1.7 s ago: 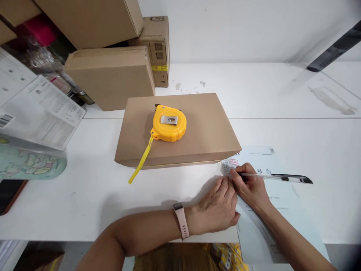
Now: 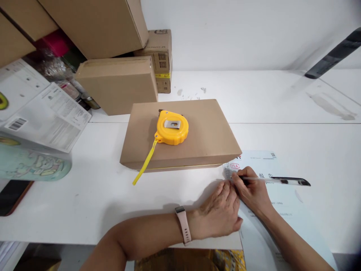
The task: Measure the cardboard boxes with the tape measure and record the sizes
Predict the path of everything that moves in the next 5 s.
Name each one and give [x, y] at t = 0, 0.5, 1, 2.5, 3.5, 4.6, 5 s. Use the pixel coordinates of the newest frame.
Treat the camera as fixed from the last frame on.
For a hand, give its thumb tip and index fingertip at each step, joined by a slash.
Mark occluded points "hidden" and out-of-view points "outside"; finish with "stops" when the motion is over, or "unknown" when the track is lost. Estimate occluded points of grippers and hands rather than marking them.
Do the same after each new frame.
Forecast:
black and clear pen: [271, 180] [272, 180] [273, 179] [274, 179] [274, 178] [251, 186] [244, 184]
left hand: [241, 218]/[236, 192] [242, 217]/[236, 192] [242, 218]/[236, 192] [243, 217]/[236, 191] [243, 218]/[237, 190] [243, 218]/[238, 190] [244, 216]/[247, 204]
right hand: [233, 172]/[239, 180] [233, 172]/[238, 180] [233, 172]/[240, 180] [236, 172]/[241, 179] [236, 172]/[241, 180] [249, 171]/[237, 162] [248, 171]/[236, 158]

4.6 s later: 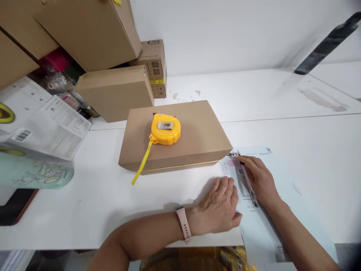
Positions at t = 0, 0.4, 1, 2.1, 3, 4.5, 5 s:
yellow tape measure: [165, 129] [165, 129] [164, 129] [135, 146] [104, 131] [157, 182] [156, 181]
left hand: [242, 213]/[235, 186] [241, 210]/[244, 199] [179, 136]/[156, 115] [104, 136]/[149, 156] [94, 126]/[107, 124] [135, 196]/[174, 168] [133, 186]/[170, 178]
right hand: [245, 166]/[233, 159] [245, 167]/[232, 155] [241, 162]/[233, 154] [281, 131]/[252, 136] [208, 122]/[207, 119] [171, 96]/[173, 97] [175, 105]/[173, 105]

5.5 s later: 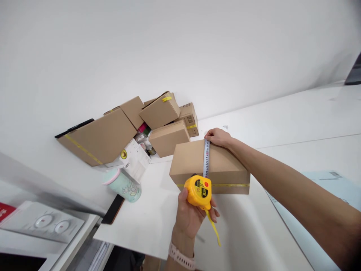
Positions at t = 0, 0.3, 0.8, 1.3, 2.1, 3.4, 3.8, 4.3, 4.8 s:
yellow tape measure: [199, 191] [199, 192] [167, 200] [163, 185] [221, 213] [229, 218] [231, 215] [227, 214] [225, 250]
long cardboard box with yellow tape: [211, 167] [211, 167] [211, 167] [217, 171] [214, 155] [213, 154] [213, 153] [213, 153] [213, 165]
left hand: [187, 185]/[209, 190] [186, 186]/[209, 192] [173, 205]/[160, 187] [159, 185]/[165, 174] [229, 234]/[213, 193] [236, 235]/[225, 198] [240, 232]/[225, 197] [235, 232]/[222, 195] [223, 242]/[220, 210]
right hand: [207, 139]/[206, 140] [206, 139]/[206, 140] [238, 132]/[235, 135] [241, 150]/[238, 147] [231, 124]/[235, 135] [222, 131]/[206, 130] [223, 131]/[206, 130] [224, 131]/[207, 130] [230, 144]/[215, 136]

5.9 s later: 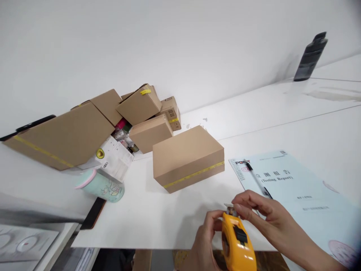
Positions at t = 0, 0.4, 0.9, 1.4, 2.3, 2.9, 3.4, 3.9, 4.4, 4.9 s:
yellow tape measure: [237, 242] [207, 196] [202, 187] stops
black and clear pen: [258, 181] [262, 183] [286, 162] [267, 162] [263, 166] stops
left hand: outside/[224, 215] [209, 205]/[202, 182] [243, 215]/[235, 188] [283, 237]/[262, 195] [280, 232]/[260, 193] stops
right hand: [236, 202]/[236, 209] [253, 173]/[255, 171] [267, 162]/[265, 162] [246, 168]/[249, 175] [248, 174]/[257, 181] stops

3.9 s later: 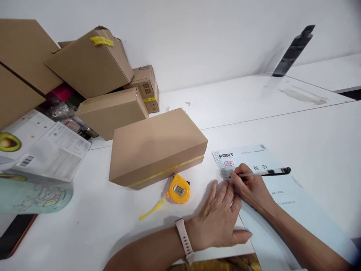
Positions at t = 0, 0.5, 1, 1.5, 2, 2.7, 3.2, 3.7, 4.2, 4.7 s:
black and clear pen: [261, 173] [261, 173] [262, 173] [263, 173] [261, 172] [261, 172] [261, 171] [261, 171] [248, 181] [237, 180]
right hand: [231, 172]/[238, 179] [231, 171]/[238, 179] [232, 171]/[239, 179] [233, 171]/[239, 179] [233, 172]/[239, 179] [233, 172]/[239, 179] [233, 171]/[239, 178] [234, 171]/[240, 178] [242, 171]/[231, 161] [245, 172]/[228, 157]

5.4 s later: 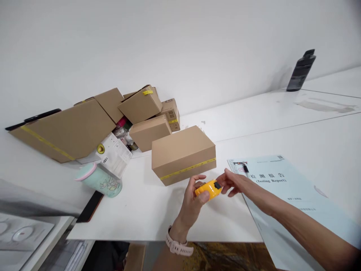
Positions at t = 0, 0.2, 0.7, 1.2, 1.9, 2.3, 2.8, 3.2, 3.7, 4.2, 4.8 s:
yellow tape measure: [208, 190] [204, 188] [149, 157] [142, 156] [141, 158] [142, 158] [152, 163] [166, 183] [177, 182] [182, 176] [195, 183]
left hand: [209, 192]/[205, 179] [202, 189]/[201, 177] [141, 153]/[148, 151] [136, 149]/[144, 150] [136, 151]/[142, 151] [139, 151]/[145, 150] [145, 162]/[154, 156] [160, 185]/[178, 172] [173, 172]/[180, 170] [180, 163]/[185, 168] [193, 169]/[192, 165]
right hand: [225, 168]/[220, 184] [212, 169]/[214, 186] [206, 123]/[214, 131] [197, 133]/[204, 138] [198, 134]/[205, 140] [197, 134]/[205, 139] [198, 133]/[206, 139] [199, 129]/[205, 135] [189, 129]/[186, 129] [188, 133]/[178, 131] [188, 134]/[179, 133]

